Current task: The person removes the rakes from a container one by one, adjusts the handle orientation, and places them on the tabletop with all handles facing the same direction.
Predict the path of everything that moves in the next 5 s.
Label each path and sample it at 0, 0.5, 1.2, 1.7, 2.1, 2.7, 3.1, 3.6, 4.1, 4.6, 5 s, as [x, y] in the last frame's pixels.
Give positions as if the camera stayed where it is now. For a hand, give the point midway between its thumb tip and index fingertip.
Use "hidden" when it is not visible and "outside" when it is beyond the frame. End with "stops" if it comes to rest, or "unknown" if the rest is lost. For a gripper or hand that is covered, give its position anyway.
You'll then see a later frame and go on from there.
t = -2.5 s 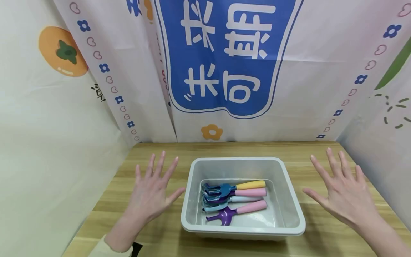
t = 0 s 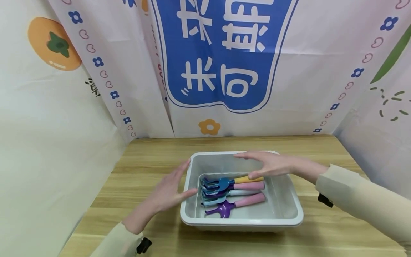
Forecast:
blue rake with yellow handle: [234, 181] [234, 181] [234, 181] [236, 184] [236, 184] [237, 184] [238, 179] [243, 165] [257, 153] [275, 144] [286, 139]
right hand: [234, 166] [235, 175] [232, 182] [232, 183] [234, 186] [237, 184] [238, 180] [242, 167] [255, 155] [272, 145] [282, 141]

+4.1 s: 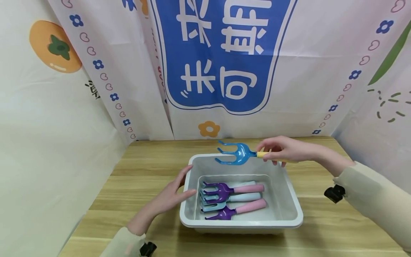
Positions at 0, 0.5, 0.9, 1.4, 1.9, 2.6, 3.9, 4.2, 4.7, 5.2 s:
blue rake with yellow handle: [256, 154] [274, 145] [285, 139] [291, 142] [291, 149] [289, 154] [286, 157] stops
right hand: [254, 156] [271, 146] [281, 142] [287, 143] [286, 150] [284, 155] [280, 157] [282, 152] [277, 139] [263, 140]

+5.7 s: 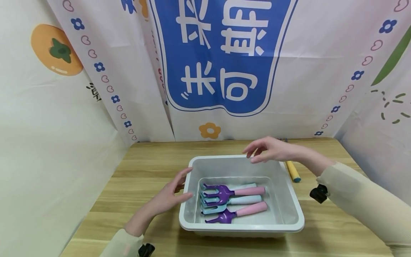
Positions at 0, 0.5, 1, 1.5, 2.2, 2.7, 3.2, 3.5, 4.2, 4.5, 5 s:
purple rake with pink handle: [234, 193] [234, 193] [234, 193] [234, 193] [235, 194] [236, 195] [235, 194] [233, 192] [236, 194] [236, 183] [246, 169]
right hand: [242, 158] [233, 174] [235, 188] [237, 189] [240, 197] [244, 197] [242, 196] [237, 193] [239, 194] [239, 185] [251, 172]

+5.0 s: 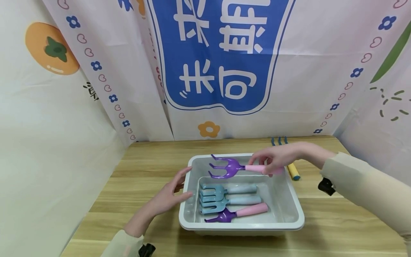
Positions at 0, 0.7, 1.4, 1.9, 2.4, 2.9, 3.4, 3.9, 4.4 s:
purple rake with pink handle: [246, 168] [275, 154] [301, 148] [308, 148] [310, 152] [310, 154] [310, 155] [307, 156] [305, 157]
right hand: [250, 171] [278, 161] [302, 155] [308, 154] [308, 157] [307, 158] [306, 159] [303, 158] [300, 160]

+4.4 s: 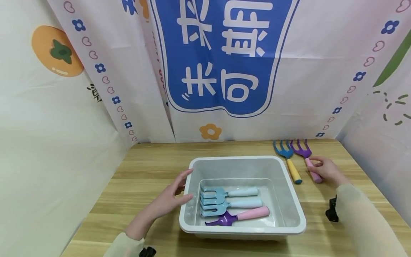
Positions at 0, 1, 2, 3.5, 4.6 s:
right hand: [302, 163] [290, 138] [234, 167] [221, 188] [226, 193]

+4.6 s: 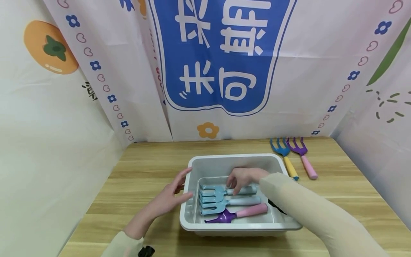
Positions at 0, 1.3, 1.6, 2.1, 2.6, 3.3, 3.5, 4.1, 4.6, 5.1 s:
light blue garden fork: [228, 192] [228, 191] [229, 190] [228, 186] [232, 180] [241, 168] [247, 166] [278, 150] [308, 147] [320, 153]
right hand: [225, 191] [223, 191] [223, 189] [223, 183] [227, 178] [235, 168] [241, 165] [271, 151] [299, 146] [311, 152]

